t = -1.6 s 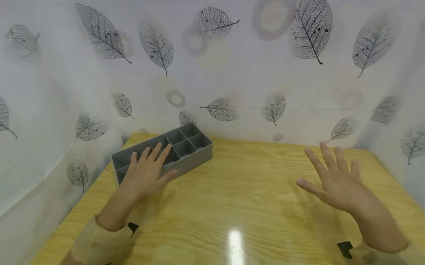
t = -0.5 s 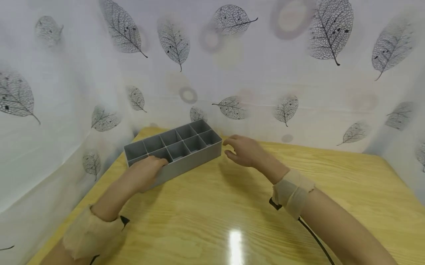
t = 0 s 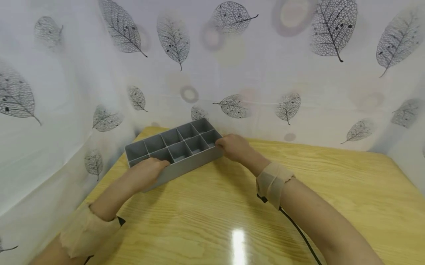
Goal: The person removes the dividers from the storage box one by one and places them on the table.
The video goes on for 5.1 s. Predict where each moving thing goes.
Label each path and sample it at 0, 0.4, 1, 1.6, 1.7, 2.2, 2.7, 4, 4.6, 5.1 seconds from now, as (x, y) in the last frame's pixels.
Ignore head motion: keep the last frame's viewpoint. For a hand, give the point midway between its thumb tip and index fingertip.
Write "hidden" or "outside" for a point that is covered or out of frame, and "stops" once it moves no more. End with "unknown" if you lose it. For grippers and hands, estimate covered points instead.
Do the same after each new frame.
gray storage box: (175, 152) (181, 154) (213, 163) (255, 181) stops
gray plastic divider: (204, 141) (204, 141) (204, 141) (204, 141) (204, 141) (204, 141) (204, 141) (204, 141) (293, 188) (294, 187)
left hand: (165, 171) (165, 172) (190, 181) (225, 202) (226, 203) (225, 204) (230, 178) (232, 180) stops
right hand: (217, 147) (222, 153) (258, 174) (307, 210) (311, 214) (310, 212) (297, 194) (293, 202) (298, 201) (299, 199)

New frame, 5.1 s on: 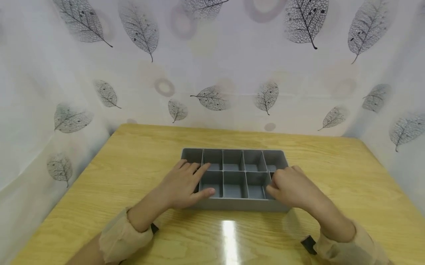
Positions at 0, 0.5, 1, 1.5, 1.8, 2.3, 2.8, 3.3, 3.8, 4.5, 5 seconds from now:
gray plastic divider: (270, 182) (272, 179) (272, 178) (271, 177) (273, 176) (274, 174) (288, 151) (298, 149) (301, 158) (301, 160) (301, 163)
right hand: (278, 191) (280, 187) (280, 186) (280, 185) (283, 183) (287, 178) (301, 157) (310, 151) (315, 163) (319, 169) (320, 169)

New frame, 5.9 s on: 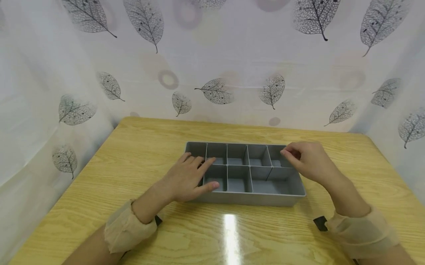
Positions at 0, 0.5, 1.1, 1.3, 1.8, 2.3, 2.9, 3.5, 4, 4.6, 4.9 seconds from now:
gray plastic divider: (268, 155) (268, 155) (268, 155) (268, 154) (269, 153) (268, 152) (270, 150) (270, 149) (275, 144) (305, 133) (321, 135)
right hand: (283, 155) (271, 164) (275, 166) (275, 166) (277, 163) (278, 162) (280, 157) (280, 154) (289, 149) (324, 136) (341, 140)

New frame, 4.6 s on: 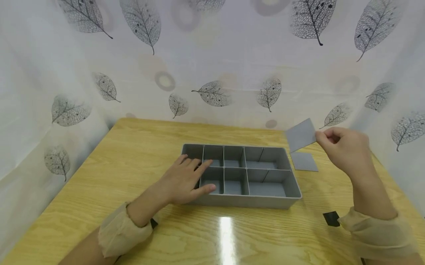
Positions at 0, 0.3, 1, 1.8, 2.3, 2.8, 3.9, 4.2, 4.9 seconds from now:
gray plastic divider: (301, 135) (316, 138) (327, 158) (326, 161) stops
right hand: (320, 139) (336, 143) (346, 161) (344, 167) (343, 167) (328, 150) (250, 190) (251, 190) (257, 182)

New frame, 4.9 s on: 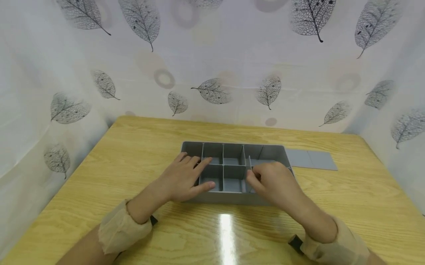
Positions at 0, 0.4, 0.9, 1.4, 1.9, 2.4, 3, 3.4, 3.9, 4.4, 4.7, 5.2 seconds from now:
gray plastic divider: (249, 172) (250, 170) (278, 150) (307, 140) (316, 163) (319, 174) (319, 180) stops
right hand: (256, 180) (259, 176) (293, 155) (323, 145) (330, 167) (333, 181) (334, 188) (332, 187) (331, 185) (331, 184) (330, 184) (326, 165)

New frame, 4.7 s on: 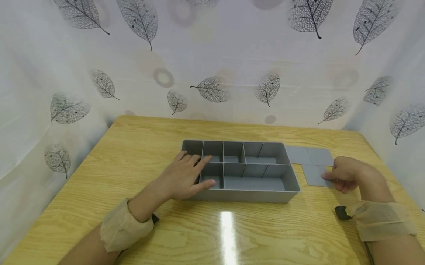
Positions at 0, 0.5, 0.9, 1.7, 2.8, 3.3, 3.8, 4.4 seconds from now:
gray plastic divider: (244, 152) (244, 152) (244, 152) (243, 152) (244, 148) (245, 144) (246, 139) (295, 113)
right hand: (330, 180) (325, 162) (293, 147) (245, 164) (251, 156) (255, 151) (257, 146) (313, 120)

